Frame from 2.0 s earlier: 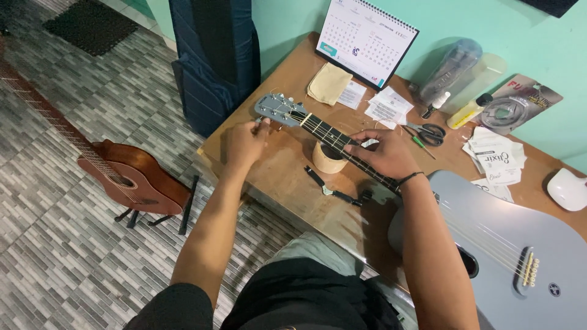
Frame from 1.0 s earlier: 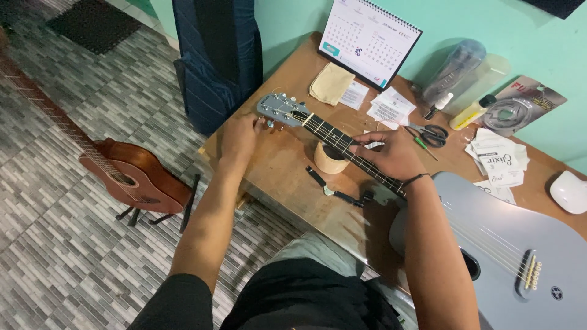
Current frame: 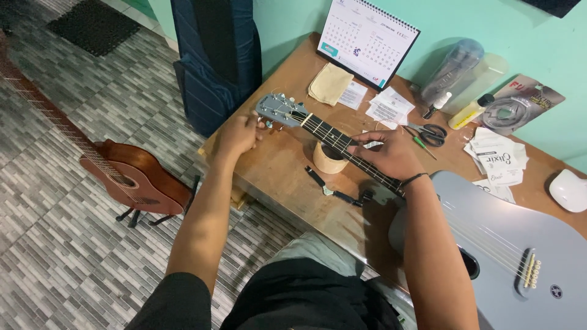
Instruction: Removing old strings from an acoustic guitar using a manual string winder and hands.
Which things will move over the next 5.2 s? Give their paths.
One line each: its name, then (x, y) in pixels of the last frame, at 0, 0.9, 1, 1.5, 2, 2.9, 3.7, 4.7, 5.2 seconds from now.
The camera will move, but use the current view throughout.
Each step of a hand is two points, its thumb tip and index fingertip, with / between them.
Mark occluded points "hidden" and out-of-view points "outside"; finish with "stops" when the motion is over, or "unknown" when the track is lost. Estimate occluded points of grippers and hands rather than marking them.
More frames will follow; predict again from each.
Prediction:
left hand: (257, 114)/(263, 131) (258, 122)/(263, 128) (263, 126)/(263, 126) (255, 116)/(261, 131) (263, 122)/(258, 126) (263, 124)/(261, 125) (261, 120)/(264, 127) (256, 118)/(264, 130) (259, 120)/(251, 110)

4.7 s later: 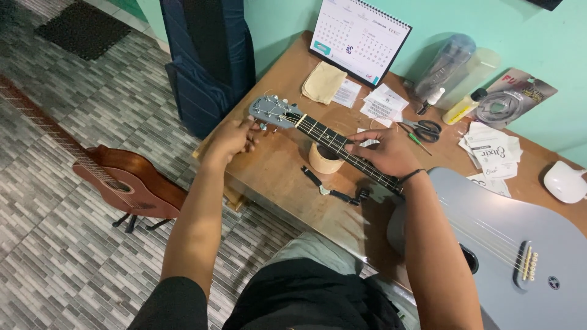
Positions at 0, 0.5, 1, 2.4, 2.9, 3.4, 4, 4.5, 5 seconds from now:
grey acoustic guitar: (462, 225) (464, 221) (448, 196) (440, 181) (449, 187) (454, 193) stops
left hand: (249, 118)/(258, 130) (252, 120)/(244, 110) (279, 101)/(271, 100) (277, 99)/(265, 96) (271, 100)/(269, 100) (287, 90)/(270, 84) (279, 102)/(268, 95) (279, 97)/(277, 99) (276, 97)/(270, 97)
right hand: (348, 149)/(348, 139) (353, 150)/(354, 142) (354, 148)/(353, 145) (351, 155)/(352, 150) (357, 152)/(354, 148) (357, 144)/(352, 140) (355, 141)/(353, 138) (362, 143)/(357, 138) (356, 146)/(353, 140)

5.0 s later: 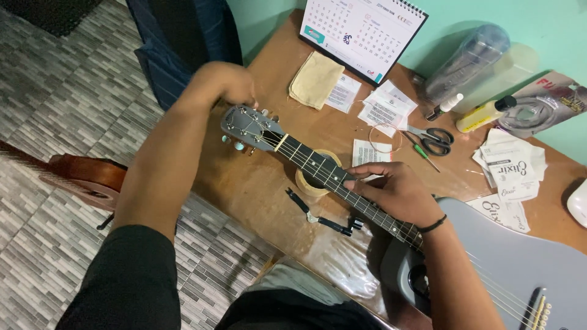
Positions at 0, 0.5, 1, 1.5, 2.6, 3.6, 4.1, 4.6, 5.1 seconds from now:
grey acoustic guitar: (471, 248) (473, 252) (470, 256) (463, 246) (463, 237) (467, 247) (469, 248) stops
left hand: (258, 107)/(253, 104) (256, 107)/(245, 95) (264, 110)/(234, 91) (255, 104)/(250, 98) (251, 98)/(250, 94) (256, 107)/(245, 118) (249, 101)/(253, 99) (251, 90)/(251, 88) (248, 89)/(241, 93)

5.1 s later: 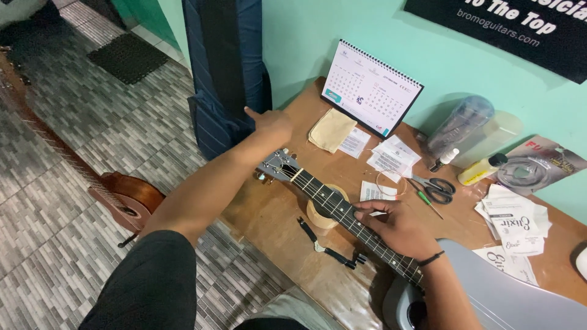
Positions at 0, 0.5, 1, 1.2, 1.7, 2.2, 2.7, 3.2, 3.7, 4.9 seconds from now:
grey acoustic guitar: (471, 288) (470, 291) (473, 292) (473, 293) (473, 291) (478, 293) (477, 292) (482, 294) (483, 297) (478, 294)
left hand: (276, 130)/(270, 134) (293, 157)/(286, 156) (284, 146)/(282, 141) (291, 158)/(285, 152) (286, 152)/(285, 152) (289, 157)/(283, 150) (293, 159)/(284, 146) (289, 156)/(287, 160) (283, 156)/(277, 145) (287, 153)/(284, 153)
right hand: (357, 217)/(355, 212) (357, 220)/(357, 214) (360, 216)/(358, 219) (359, 222)/(357, 218) (363, 221)/(362, 221) (361, 217)/(359, 219) (365, 216)/(360, 217) (366, 217)/(359, 217) (370, 218)/(362, 217) (365, 222)/(363, 220)

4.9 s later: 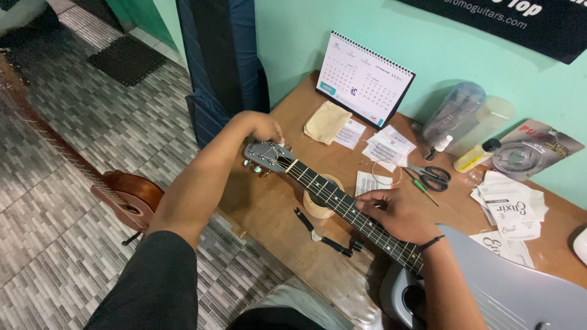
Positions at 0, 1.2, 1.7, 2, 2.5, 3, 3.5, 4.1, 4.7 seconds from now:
left hand: (283, 145)/(280, 145) (288, 152)/(287, 152) (281, 141)/(275, 131) (286, 142)/(282, 147) (297, 150)/(287, 145) (292, 153)/(284, 149) (294, 155)/(289, 150) (300, 157)/(288, 146) (293, 154)/(289, 154)
right hand: (358, 208)/(357, 207) (364, 208)/(357, 206) (364, 205)/(358, 207) (363, 204)/(355, 205) (359, 207)/(355, 205) (359, 206)/(355, 204) (365, 208)/(363, 192) (367, 206)/(359, 195) (364, 208)/(361, 198)

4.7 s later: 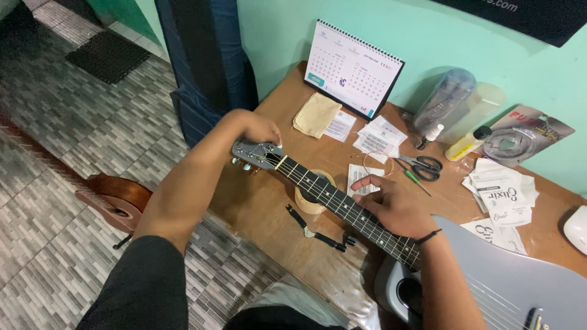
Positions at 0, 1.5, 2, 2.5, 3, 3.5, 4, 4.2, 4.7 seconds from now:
grey acoustic guitar: (466, 266) (466, 265) (466, 265) (466, 265) (467, 263) (468, 264) (468, 266) (472, 270) (480, 301)
left hand: (283, 150)/(279, 150) (281, 148)/(278, 153) (292, 137)/(278, 131) (284, 150)/(274, 149) (289, 152)/(275, 147) (283, 146)/(280, 149) (298, 155)/(300, 148) (301, 177)/(306, 165) (333, 223)/(328, 192)
right hand: (357, 204)/(353, 193) (362, 199)/(352, 188) (358, 202)/(352, 189) (356, 203)/(351, 188) (356, 202)/(352, 187) (362, 197)/(353, 188) (361, 201)/(356, 197) (366, 210)/(366, 208) (398, 233)/(404, 227)

